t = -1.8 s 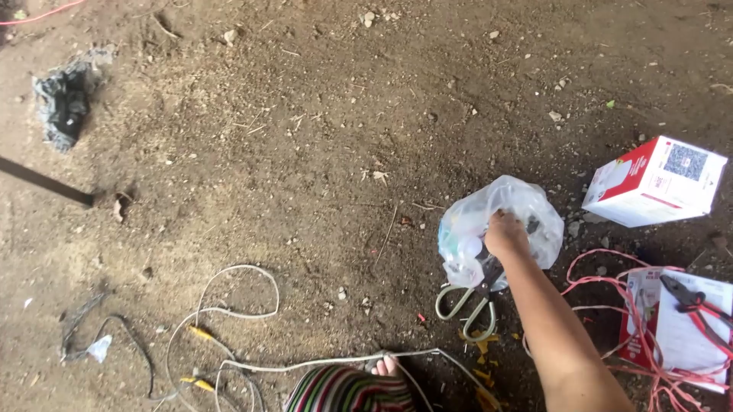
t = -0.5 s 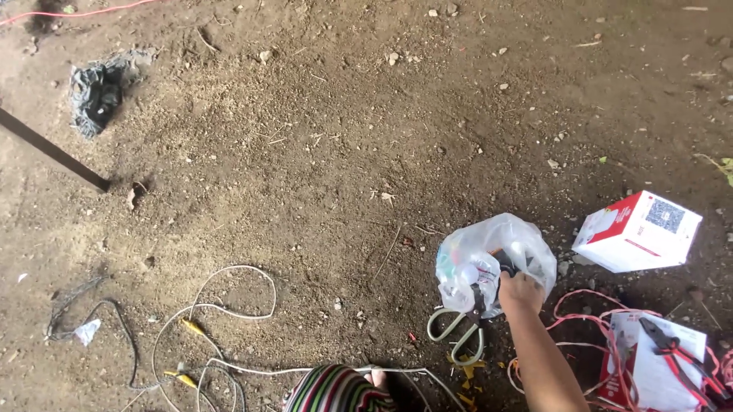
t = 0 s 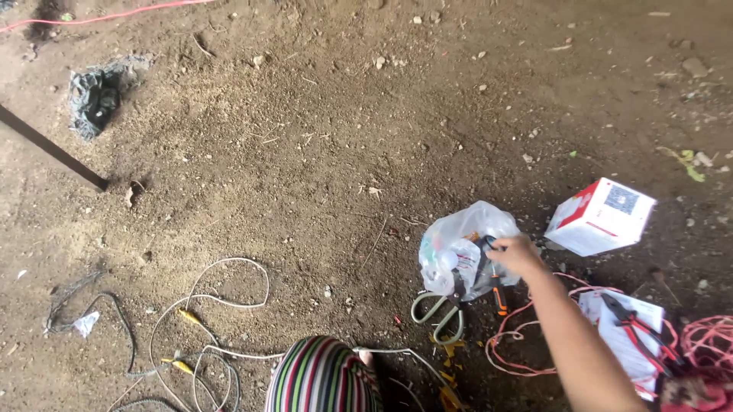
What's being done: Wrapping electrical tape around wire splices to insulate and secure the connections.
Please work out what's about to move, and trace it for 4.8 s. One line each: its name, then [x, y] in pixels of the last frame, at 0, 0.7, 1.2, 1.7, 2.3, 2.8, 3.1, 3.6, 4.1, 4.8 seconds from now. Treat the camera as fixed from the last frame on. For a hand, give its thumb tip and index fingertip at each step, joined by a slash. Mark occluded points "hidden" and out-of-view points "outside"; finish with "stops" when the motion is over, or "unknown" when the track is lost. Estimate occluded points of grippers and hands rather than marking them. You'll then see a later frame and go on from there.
black electrical tape roll: [494, 244] [546, 275] [567, 282] [542, 325] [537, 343] [536, 351] [531, 349] [533, 356] [528, 344] [489, 340]
white cable: [409, 353] [511, 393] [509, 365] [512, 379] [508, 378] [503, 382] [500, 386] [500, 389] [498, 386] [497, 381]
right hand: [487, 255]/[492, 247] [554, 286]/[534, 264] [555, 277]/[518, 264] [545, 315]/[515, 292] [544, 338]/[541, 301] [537, 343]/[530, 306] [522, 338]/[519, 304] [518, 338]/[514, 309] [519, 338]/[513, 300] [519, 350]/[522, 318]

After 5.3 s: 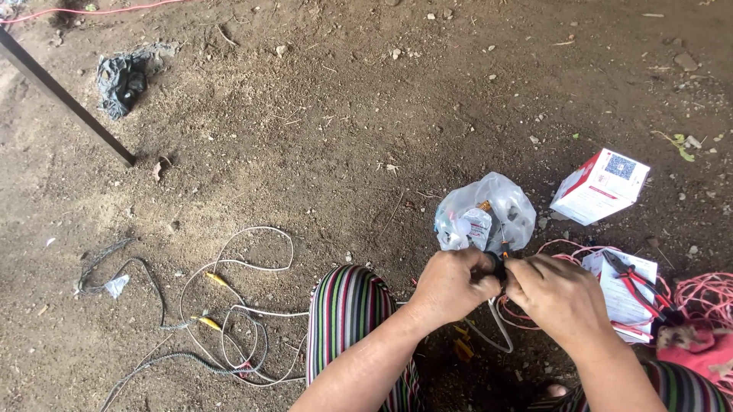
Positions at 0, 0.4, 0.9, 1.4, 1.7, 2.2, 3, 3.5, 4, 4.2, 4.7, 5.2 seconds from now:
black electrical tape roll: [496, 267] [500, 261] [494, 263] [496, 263] [493, 264] [495, 266] [484, 250] [489, 253] [496, 256] [494, 258] [503, 273] [508, 278]
white cable: [497, 319] [496, 316] [499, 323] [501, 321] [501, 323] [504, 325] [507, 319] [508, 321] [499, 314] [498, 320] [504, 334] [509, 340]
right hand: [518, 266]/[521, 267] [519, 268]/[524, 249] [516, 282]/[515, 251] [517, 279]/[508, 249] [515, 282]/[510, 255] [517, 271]/[512, 260] [521, 263]/[521, 256] [528, 266]/[525, 262] [528, 267]/[522, 237] [527, 273]/[520, 251] [521, 301]/[502, 255] [524, 303]/[508, 265]

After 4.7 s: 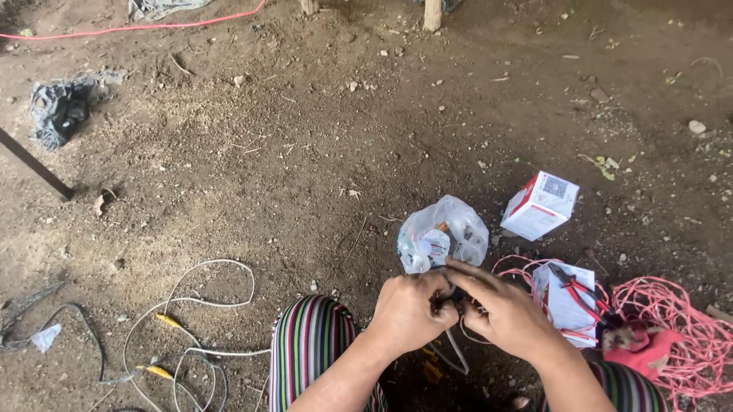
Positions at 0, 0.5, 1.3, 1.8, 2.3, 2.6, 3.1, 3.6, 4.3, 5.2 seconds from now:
black electrical tape roll: [451, 288] [457, 293] [456, 293] [447, 293] [452, 290] [446, 271] [434, 267] [441, 274] [450, 274] [469, 284]
white cable: [455, 347] [459, 352] [462, 352] [459, 350] [464, 349] [458, 335] [458, 339] [460, 342] [449, 335] [447, 333]
left hand: [437, 304]/[441, 301] [441, 308]/[442, 304] [442, 309]/[444, 304] [440, 306]/[440, 302] [450, 311]/[449, 298] [445, 297]/[441, 289] [440, 286]/[432, 284] [448, 293]/[440, 290] [440, 291]/[443, 288] [440, 291]/[446, 265]
right hand: [470, 313]/[450, 271] [473, 316]/[457, 281] [470, 302]/[456, 284] [459, 306]/[449, 283] [466, 295]/[456, 277] [475, 286]/[478, 268] [472, 282]/[469, 274] [481, 281]/[477, 280] [477, 288]/[468, 260] [492, 301]/[494, 247]

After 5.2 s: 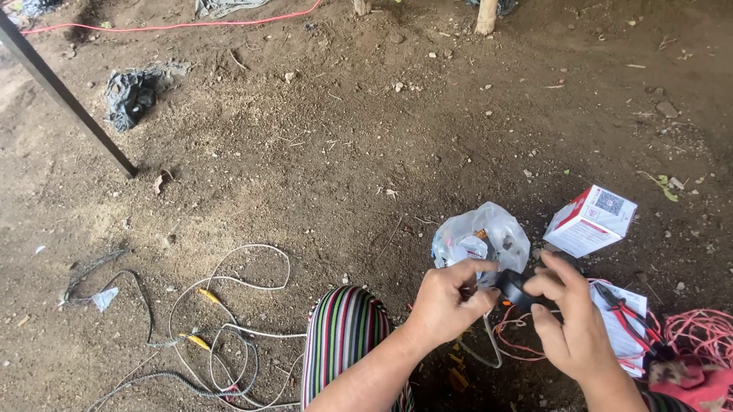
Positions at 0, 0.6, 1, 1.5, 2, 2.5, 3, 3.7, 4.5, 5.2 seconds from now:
black electrical tape roll: [515, 290] [530, 316] hidden hidden hidden hidden hidden hidden hidden [489, 306]
white cable: [491, 335] [495, 353] [501, 353] [508, 352] [498, 350] [499, 351] [480, 339] [472, 336] [477, 342] [471, 341]
left hand: [487, 293]/[495, 268] [501, 316]/[506, 309] [491, 307]/[502, 317] [491, 302]/[506, 309] [507, 308]/[503, 317] [503, 308]/[500, 314] [478, 298]/[480, 296] [464, 289]/[467, 296] [465, 297]/[468, 298] [475, 304]/[476, 303]
right hand: [538, 310]/[547, 255] [532, 304]/[542, 277] [519, 288]/[522, 271] [525, 291]/[526, 268] [536, 291]/[540, 266] [533, 286]/[535, 266] [537, 288]/[542, 270] [522, 295]/[527, 274] [513, 297]/[517, 275] [503, 285]/[506, 262]

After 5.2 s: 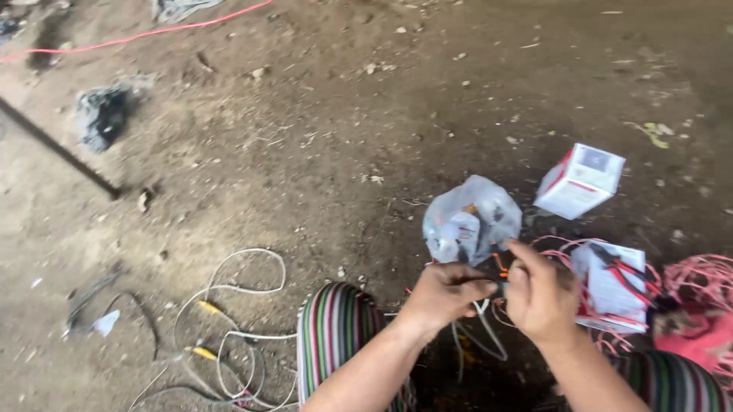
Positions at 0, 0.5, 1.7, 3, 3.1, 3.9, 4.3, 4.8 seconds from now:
black electrical tape roll: [504, 290] [513, 282] hidden [473, 248] [471, 251] [472, 265] stops
white cable: [488, 327] [484, 322] [489, 328] [476, 314] [477, 319] [476, 324] [474, 330] [476, 330]
left hand: [489, 288]/[489, 287] [478, 284]/[486, 280] [477, 290]/[478, 294] [468, 277]/[473, 262] [465, 281]/[471, 262] [466, 288]/[471, 269] [467, 294]/[474, 275] [467, 295]/[471, 275]
right hand: [516, 266]/[518, 242] [538, 262]/[544, 235] [497, 268]/[494, 247] [492, 265]/[499, 235] [492, 268]/[497, 233] [494, 276]/[482, 250] [496, 286]/[489, 261] [492, 280]/[490, 263]

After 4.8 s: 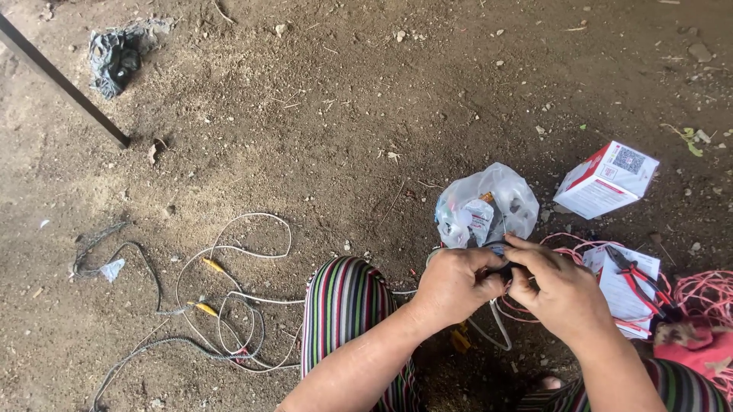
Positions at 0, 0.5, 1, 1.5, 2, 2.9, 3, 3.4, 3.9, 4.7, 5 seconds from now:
black electrical tape roll: [500, 259] [505, 261] [502, 261] [502, 264] [499, 265] [485, 245] [482, 244] [481, 246] [498, 243] [499, 261] [498, 265]
white cable: [499, 322] [500, 319] [502, 318] [505, 319] [507, 320] [504, 314] [505, 314] [506, 317] [496, 306] [498, 317] [497, 318]
left hand: [492, 285]/[500, 264] [493, 286]/[500, 270] [491, 282]/[499, 268] [492, 283]/[499, 272] [493, 284]/[496, 276] [487, 270]/[487, 255] [484, 269]/[486, 255] [486, 268]/[484, 253] [487, 265]/[493, 257] [489, 281]/[493, 269] [490, 281]/[493, 270]
right hand: [520, 271]/[520, 253] [527, 270]/[515, 247] [526, 278]/[518, 245] [521, 282]/[514, 252] [518, 275]/[516, 260] [518, 266]/[519, 250] [514, 263]/[518, 249] [508, 261]/[512, 260] [520, 261]/[525, 225] [522, 272]/[515, 243] [520, 278]/[509, 250]

